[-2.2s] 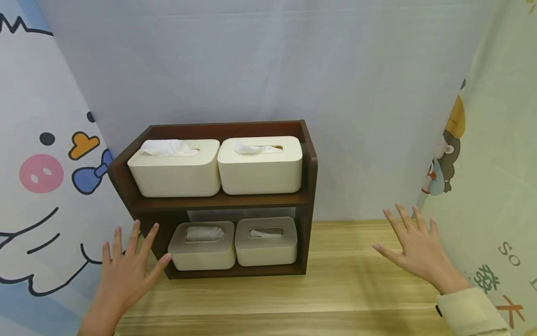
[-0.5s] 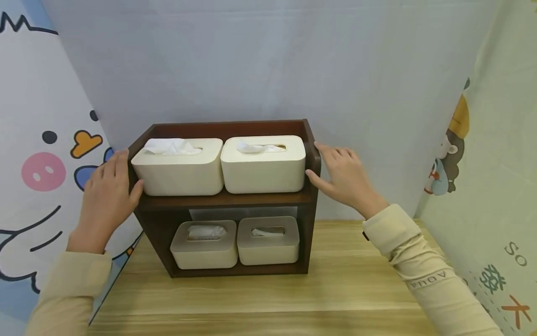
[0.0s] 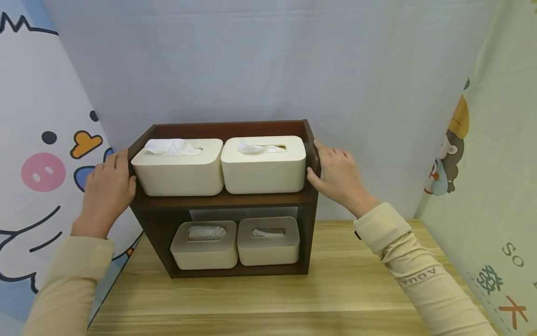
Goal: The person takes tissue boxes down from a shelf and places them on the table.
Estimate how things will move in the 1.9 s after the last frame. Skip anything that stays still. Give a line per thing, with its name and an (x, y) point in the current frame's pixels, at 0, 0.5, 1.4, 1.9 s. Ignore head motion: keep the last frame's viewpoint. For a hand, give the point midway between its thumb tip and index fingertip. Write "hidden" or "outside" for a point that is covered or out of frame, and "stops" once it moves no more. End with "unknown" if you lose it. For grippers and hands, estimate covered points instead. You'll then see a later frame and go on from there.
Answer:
dark brown wooden shelf: (231, 199) (231, 199) (241, 199) (252, 199)
left hand: (134, 164) (135, 162) (145, 162) (157, 161)
right hand: (306, 156) (306, 156) (317, 156) (330, 156)

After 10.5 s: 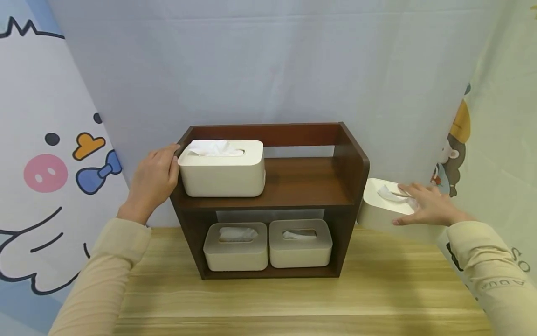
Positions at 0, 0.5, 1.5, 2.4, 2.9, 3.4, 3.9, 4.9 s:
cream tissue box: (401, 210) (392, 231) (386, 254) (383, 257) (384, 254) stops
right hand: (386, 201) (377, 221) (370, 242) (369, 249) (373, 247) (375, 241) (374, 215) (373, 159)

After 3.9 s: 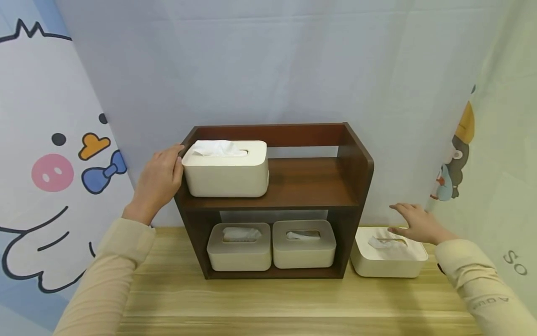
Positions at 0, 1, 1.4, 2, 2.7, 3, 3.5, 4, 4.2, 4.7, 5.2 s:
right hand: (378, 215) (377, 160) (372, 142) (341, 141) (294, 151) (275, 157) (248, 159) (238, 158) (237, 159) (232, 160) (229, 160)

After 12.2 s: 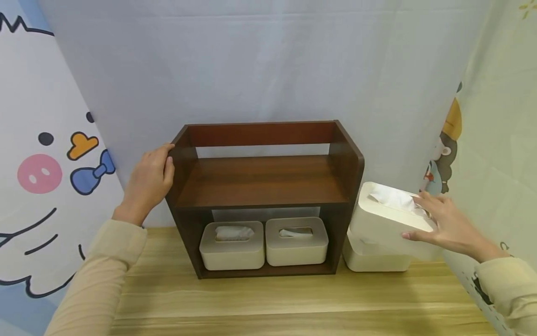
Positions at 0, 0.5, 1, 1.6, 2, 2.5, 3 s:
cream tissue box: (397, 221) (396, 251) (393, 272) (393, 287) stops
right hand: (397, 213) (395, 242) (392, 262) (386, 273) (384, 277) (388, 283) (391, 282)

